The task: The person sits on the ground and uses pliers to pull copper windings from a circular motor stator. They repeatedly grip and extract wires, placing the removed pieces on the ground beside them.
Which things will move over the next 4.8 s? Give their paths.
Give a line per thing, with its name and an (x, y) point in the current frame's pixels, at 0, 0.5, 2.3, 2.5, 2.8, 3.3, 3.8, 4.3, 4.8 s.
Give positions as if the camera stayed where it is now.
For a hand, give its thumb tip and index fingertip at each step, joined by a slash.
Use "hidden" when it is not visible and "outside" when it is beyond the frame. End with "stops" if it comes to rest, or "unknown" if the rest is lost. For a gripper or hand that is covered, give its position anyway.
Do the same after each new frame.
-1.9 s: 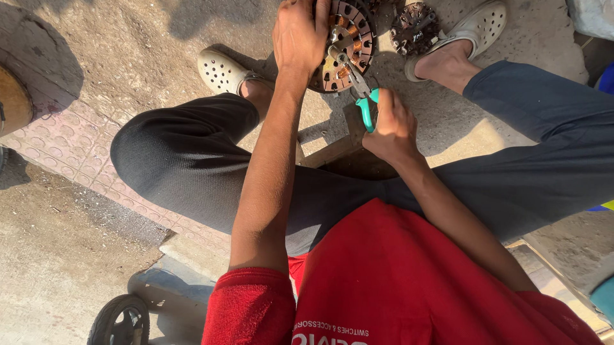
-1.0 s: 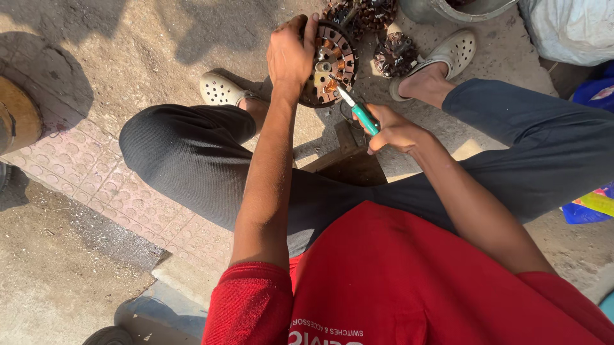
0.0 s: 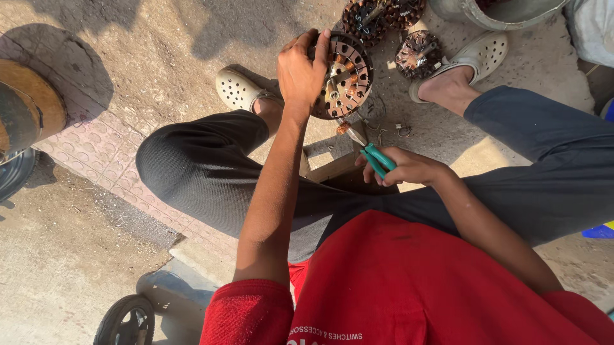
teal-handled pliers: (369, 151) (401, 153) (415, 148) (413, 148) (362, 136) (357, 140) (373, 132) (389, 152) (368, 135)
small copper wire coil: (342, 127) (386, 120) hidden hidden hidden hidden hidden hidden hidden
left hand: (325, 35)/(315, 33) (366, 101)/(353, 80) unknown
right hand: (382, 191)/(354, 170) (408, 179)/(388, 153) (406, 187)/(402, 149) (402, 183)/(394, 144) (375, 170)/(356, 149) (363, 165)/(346, 151) (380, 148)/(372, 145) (394, 161)/(397, 168) (382, 156)/(366, 154)

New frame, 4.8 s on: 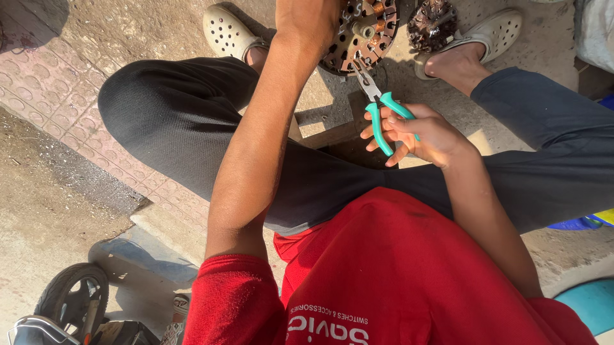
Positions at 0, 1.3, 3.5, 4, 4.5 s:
teal-handled pliers: (377, 100) (391, 133) (401, 66) (406, 69) (403, 65)
left hand: (329, 11)/(325, 9) (322, 20)/(319, 18) outside/(332, 11) unknown
right hand: (391, 123)/(370, 121) (400, 143)/(388, 138) (405, 97)/(405, 67) (404, 107)/(407, 89) (416, 89)/(416, 48)

